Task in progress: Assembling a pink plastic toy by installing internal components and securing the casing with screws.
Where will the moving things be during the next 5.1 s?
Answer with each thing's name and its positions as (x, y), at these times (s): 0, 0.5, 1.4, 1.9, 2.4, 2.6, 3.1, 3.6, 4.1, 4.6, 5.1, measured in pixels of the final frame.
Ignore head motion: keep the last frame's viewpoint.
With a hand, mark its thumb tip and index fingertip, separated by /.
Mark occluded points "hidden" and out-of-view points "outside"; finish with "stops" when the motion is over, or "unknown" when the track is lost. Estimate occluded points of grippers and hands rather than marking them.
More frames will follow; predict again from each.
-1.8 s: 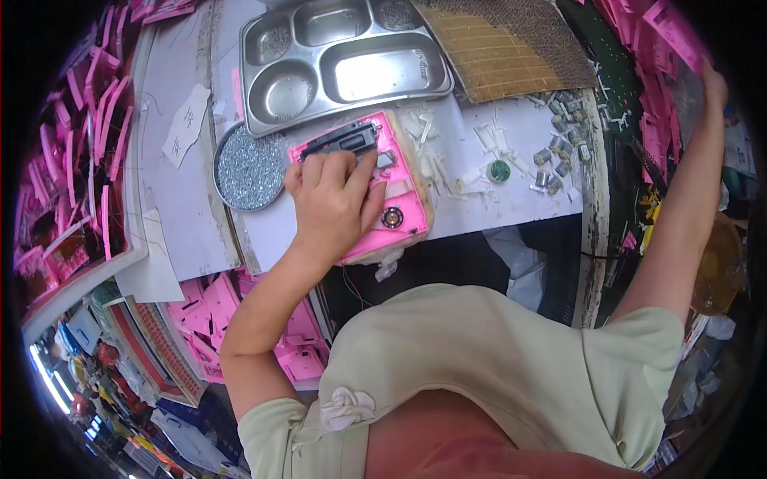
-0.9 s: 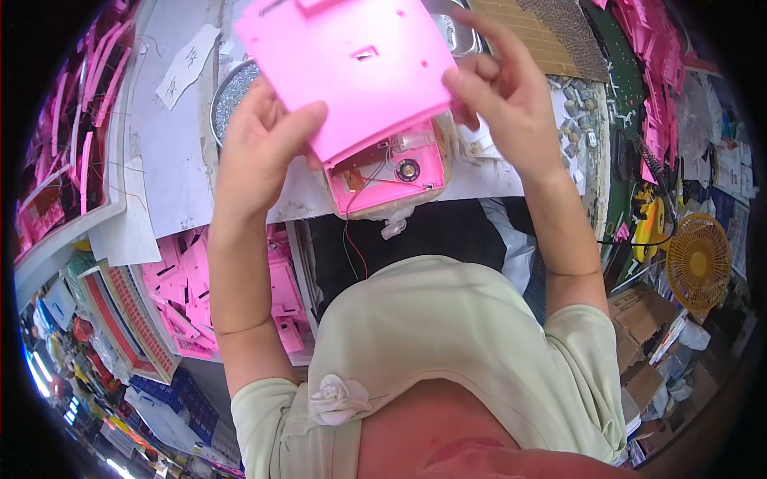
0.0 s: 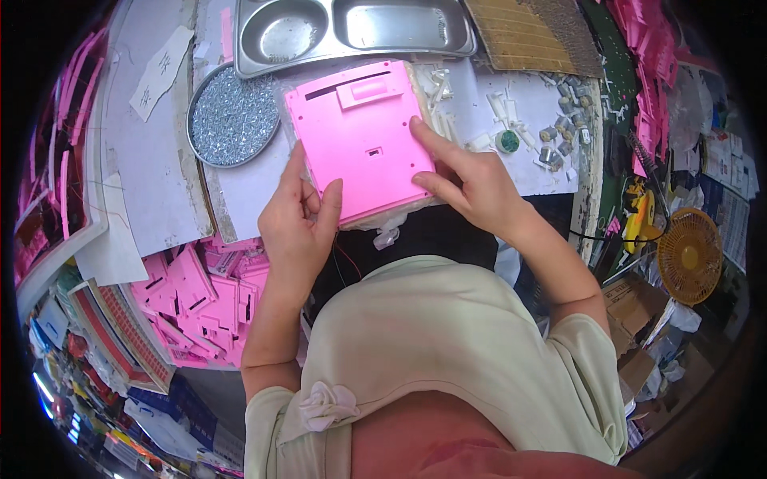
pink plastic back cover: (360, 141) (353, 151) (357, 138) (344, 140) stops
left hand: (335, 187)/(299, 144) (334, 185)/(302, 141) (339, 191)/(308, 147) (233, 138)/(228, 138) (206, 127)/(204, 127) (208, 129)/(208, 132) (303, 170)/(310, 169) (337, 197)/(348, 198) (312, 118)/(296, 122) (235, 130)/(230, 131) (385, 168)/(383, 159)
right hand: (417, 182)/(410, 124) (433, 185)/(411, 128) (413, 104)/(432, 104) (264, 99)/(265, 95) (318, 35)/(317, 32) (394, 57)/(398, 54) (381, 99)/(369, 82) (362, 201)/(358, 185) (429, 120)/(434, 114) (415, 129)/(413, 115) (454, 98)/(451, 82)

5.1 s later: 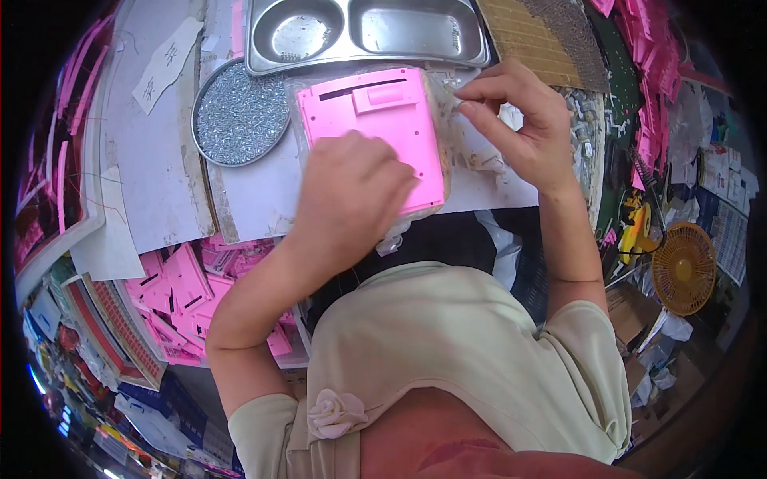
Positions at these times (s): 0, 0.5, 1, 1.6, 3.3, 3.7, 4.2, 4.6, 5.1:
gray electric screwdriver: hidden hidden hidden (641, 86) (607, 225) (585, 276) (578, 257) (581, 177) (546, 21)
left hand: (395, 175)/(393, 167) (335, 151)/(334, 136) (234, 117)/(227, 125) (275, 120)/(271, 116) (386, 176)/(370, 175) (378, 180)/(360, 183) (381, 181)/(371, 179) (382, 189)/(374, 183) (381, 189)/(368, 188)
right hand: (467, 110)/(466, 93) (529, 86)/(532, 71) unknown

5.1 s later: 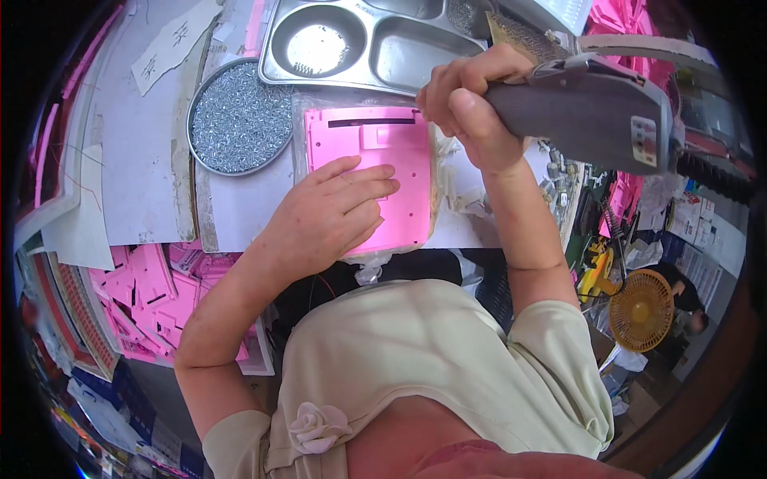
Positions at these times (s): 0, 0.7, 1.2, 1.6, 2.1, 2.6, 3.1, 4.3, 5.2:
gray electric screwdriver: (575, 110) (632, 279) (584, 270) (509, 186) (454, 25) (483, 67) (456, 92) (452, 235) (517, 302)
left hand: (371, 220)/(360, 218) (390, 224)/(393, 214) (360, 225)/(353, 213) (335, 203)/(320, 198) (262, 157)/(255, 167) (292, 168)/(281, 164) (290, 176)/(286, 173) (253, 116)/(245, 124) (360, 218)/(351, 218)
right hand: (456, 99)/(477, 97) (592, 320)/(585, 255) (538, 323)/(522, 237) (442, 232)/(416, 159) (315, 67)/(336, 60) (299, 104)/(341, 91) (290, 134)/(328, 114) (305, 243)/(317, 231) (428, 294)/(428, 241)

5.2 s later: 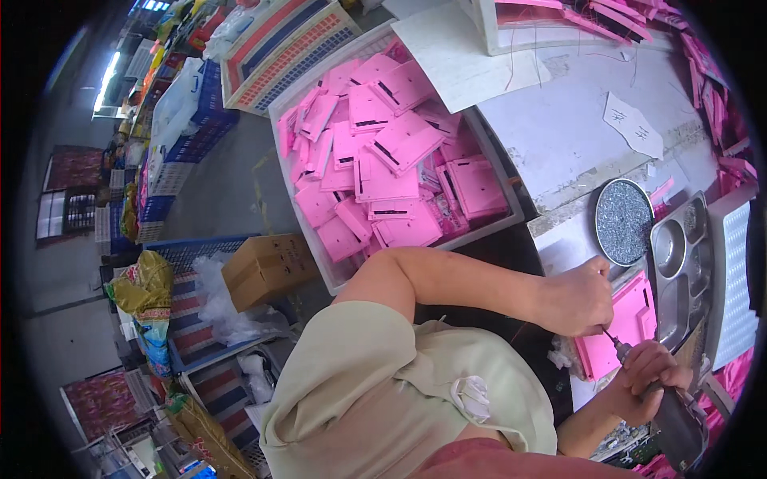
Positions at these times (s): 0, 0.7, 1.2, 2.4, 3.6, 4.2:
gray electric screwdriver: (671, 413) (654, 418) (612, 427) (658, 452) (695, 439) (703, 424)
left hand: (594, 335)/(592, 329) (601, 323)/(613, 325) (598, 325)/(608, 324) (597, 339)/(616, 340) (334, 128)/(312, 120) (687, 71)/(670, 57)
right hand: (656, 390)/(664, 376) (632, 387)/(638, 370) (583, 354)/(596, 354) (650, 413)/(661, 395) (682, 413)/(705, 388) (694, 399)/(713, 397)

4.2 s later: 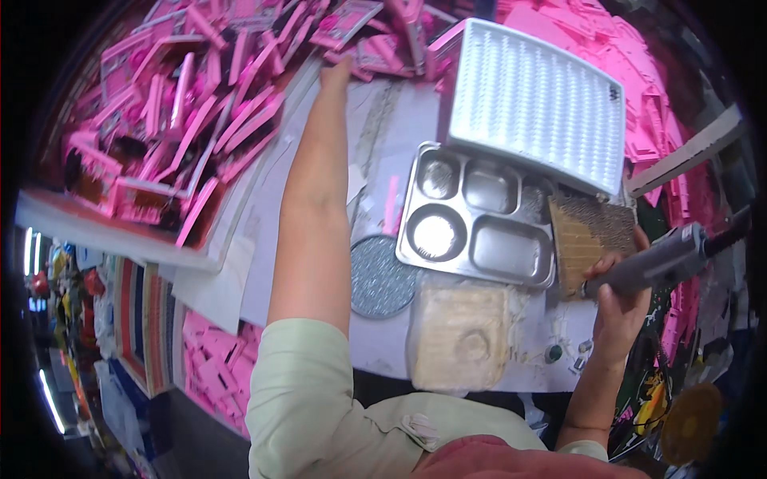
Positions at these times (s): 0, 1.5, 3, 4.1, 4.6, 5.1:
gray electric screwdriver: (650, 266) hidden hidden (593, 271) stops
left hand: (349, 57)/(335, 64) (426, 369)/(444, 339) (444, 385)/(451, 367) (458, 393)/(480, 383) stops
right hand: (600, 285)/(634, 228) (500, 338)/(507, 317) (486, 385)/(486, 377) (482, 330)/(486, 323) (475, 316)/(481, 320) (475, 332)/(476, 320)

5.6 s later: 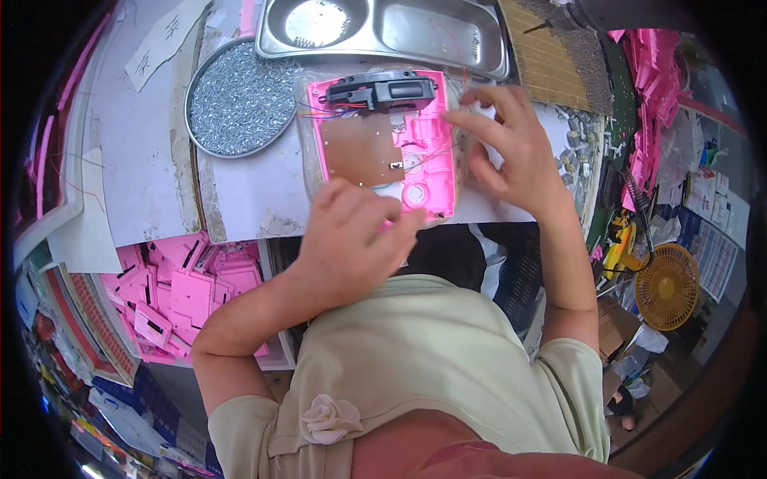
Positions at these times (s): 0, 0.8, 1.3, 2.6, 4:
left hand: (402, 242)/(425, 215) (393, 254)/(402, 237) (355, 274)/(353, 265) (340, 250)/(335, 240) (335, 244)/(333, 229)
right hand: (477, 149)/(454, 119) (413, 243)/(400, 198) (360, 245)/(354, 223) unknown

